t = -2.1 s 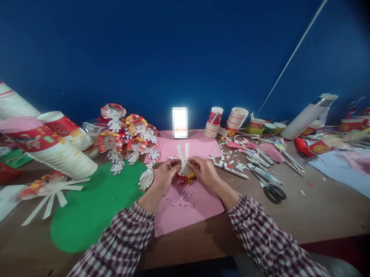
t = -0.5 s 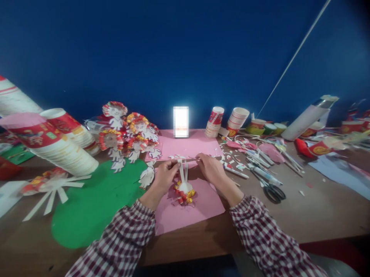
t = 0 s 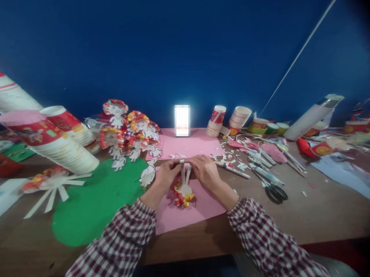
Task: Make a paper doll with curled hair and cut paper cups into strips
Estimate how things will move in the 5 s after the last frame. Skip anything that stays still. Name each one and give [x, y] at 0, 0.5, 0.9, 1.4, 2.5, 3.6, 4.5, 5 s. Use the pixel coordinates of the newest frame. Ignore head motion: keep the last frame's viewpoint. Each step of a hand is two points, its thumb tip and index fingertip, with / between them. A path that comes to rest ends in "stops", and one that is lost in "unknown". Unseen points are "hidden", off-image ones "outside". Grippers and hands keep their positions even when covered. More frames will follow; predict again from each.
left hand: [185, 164]/[185, 163] [185, 164]/[184, 163] [186, 163]/[184, 163] [185, 164]/[185, 162] [187, 166]/[188, 165] [186, 164]/[187, 166] [187, 167]/[189, 165] [187, 168]/[188, 172]
right hand: [191, 164]/[185, 161] [192, 163]/[186, 160] [192, 164]/[185, 161] [189, 164]/[185, 161] [189, 166]/[185, 163] [189, 166]/[186, 166] [188, 166]/[190, 168] [189, 167]/[188, 169]

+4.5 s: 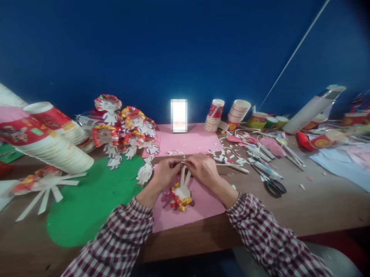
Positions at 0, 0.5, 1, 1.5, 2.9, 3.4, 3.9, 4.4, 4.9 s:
left hand: [185, 164]/[186, 162] [185, 165]/[186, 169] [185, 162]/[181, 171] [185, 162]/[184, 168] [184, 166]/[185, 167] [182, 167]/[183, 167] [185, 163]/[184, 166] [184, 162]/[184, 165] [185, 162]/[182, 170]

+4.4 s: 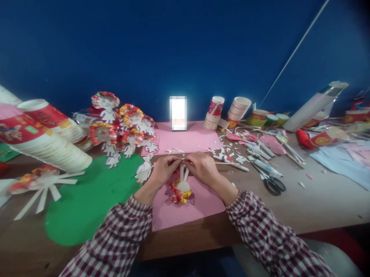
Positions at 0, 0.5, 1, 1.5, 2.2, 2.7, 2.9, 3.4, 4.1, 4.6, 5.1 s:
paper cup cut into strips with red and yellow curls: [182, 188] [181, 190] [182, 188] [182, 188] [180, 185] [181, 185] [181, 186] [180, 183] stops
left hand: [183, 160]/[183, 163] [184, 161]/[181, 169] [183, 159]/[180, 168] [182, 160]/[182, 164] [183, 163]/[182, 156] stops

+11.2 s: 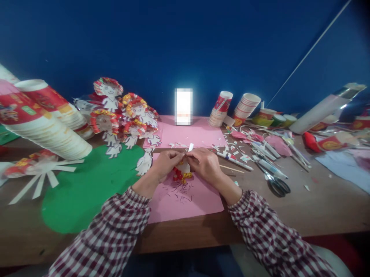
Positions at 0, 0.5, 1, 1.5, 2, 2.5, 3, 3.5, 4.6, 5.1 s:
left hand: [188, 154]/[186, 159] [189, 155]/[187, 158] [188, 156]/[186, 159] [188, 155]/[187, 157] [187, 158]/[186, 158] [187, 154]/[184, 161] [187, 156]/[186, 158] [189, 157]/[182, 147] [188, 156]/[185, 149] [187, 157]/[184, 150]

